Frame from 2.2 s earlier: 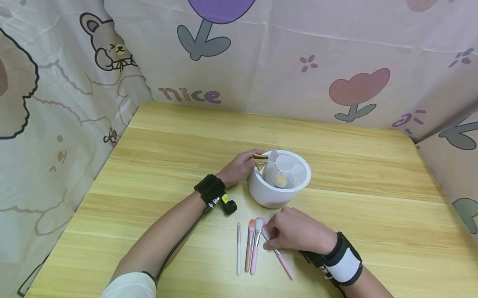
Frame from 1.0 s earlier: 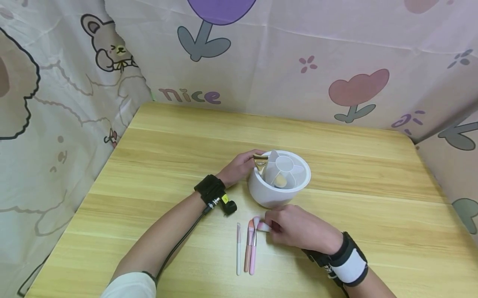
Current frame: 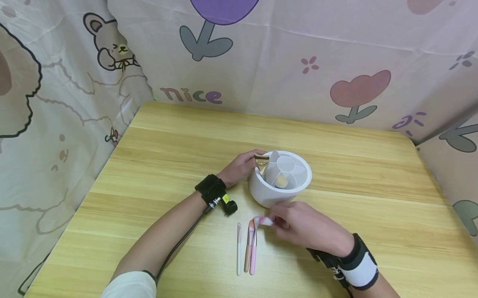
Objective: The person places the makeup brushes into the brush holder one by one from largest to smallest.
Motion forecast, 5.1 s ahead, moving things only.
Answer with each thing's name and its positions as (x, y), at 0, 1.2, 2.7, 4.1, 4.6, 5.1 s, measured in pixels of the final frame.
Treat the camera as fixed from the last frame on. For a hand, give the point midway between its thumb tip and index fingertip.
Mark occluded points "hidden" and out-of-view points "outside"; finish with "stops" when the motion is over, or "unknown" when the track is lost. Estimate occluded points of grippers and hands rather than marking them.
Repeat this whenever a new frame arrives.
large pink makeup brush: (275, 225) (284, 218) (290, 215) (300, 190) (307, 185) (312, 182)
right hand: (278, 230) (282, 222) (287, 217) (309, 186) (318, 182) (326, 180)

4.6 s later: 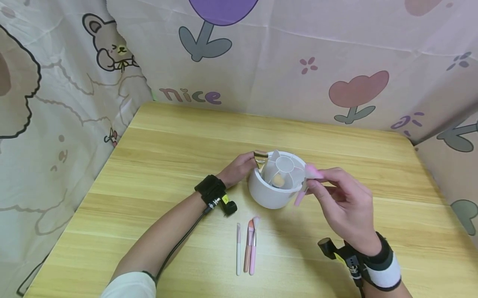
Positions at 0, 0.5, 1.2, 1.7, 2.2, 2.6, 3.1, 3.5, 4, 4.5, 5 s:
large pink makeup brush: (305, 185) (311, 182) (316, 179) (320, 175) (314, 174) (307, 175) (303, 178) (303, 178) (303, 178) (296, 177) (296, 177)
right hand: (316, 182) (324, 180) (329, 177) (336, 170) (329, 171) (318, 172) (314, 176) (313, 177) (313, 177) (312, 179) (306, 187)

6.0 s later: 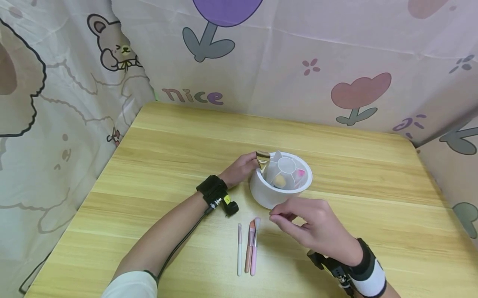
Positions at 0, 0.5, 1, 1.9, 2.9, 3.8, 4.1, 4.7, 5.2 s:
medium pink makeup brush: (255, 247) (255, 247) (255, 247) (255, 247) (267, 239) (268, 229) (268, 228) (274, 223) (281, 214)
right hand: (277, 223) (260, 241) (255, 241) (257, 243) (266, 241) (269, 233) (269, 229) (276, 225) (284, 221)

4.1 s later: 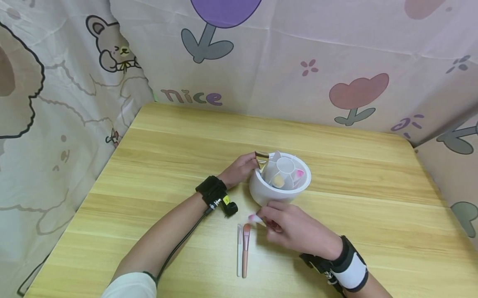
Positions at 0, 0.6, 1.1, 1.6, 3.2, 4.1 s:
medium pink makeup brush: (267, 228) (273, 223) (280, 214) (288, 206) (312, 179) (316, 172)
right hand: (268, 230) (275, 225) (283, 221) (292, 210) (325, 174) (333, 166)

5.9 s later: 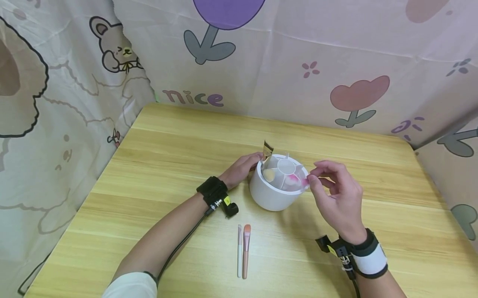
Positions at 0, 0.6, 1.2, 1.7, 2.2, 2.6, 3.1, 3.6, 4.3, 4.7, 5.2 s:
right hand: (320, 173) (319, 174) (317, 181) (307, 194) (289, 212) (267, 229) (250, 245) (240, 252) (240, 256) (244, 256) (245, 251)

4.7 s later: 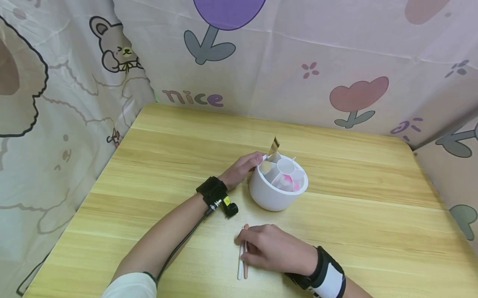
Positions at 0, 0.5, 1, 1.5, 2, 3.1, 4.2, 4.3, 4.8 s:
orange makeup brush: (246, 252) (248, 249) (250, 248) (251, 244) (254, 244) hidden (263, 223) (266, 220) (275, 207)
thin white makeup brush: (241, 252) (243, 249) (244, 246) stops
right hand: (243, 256) (245, 251) (245, 246) (246, 241) (248, 239) unknown

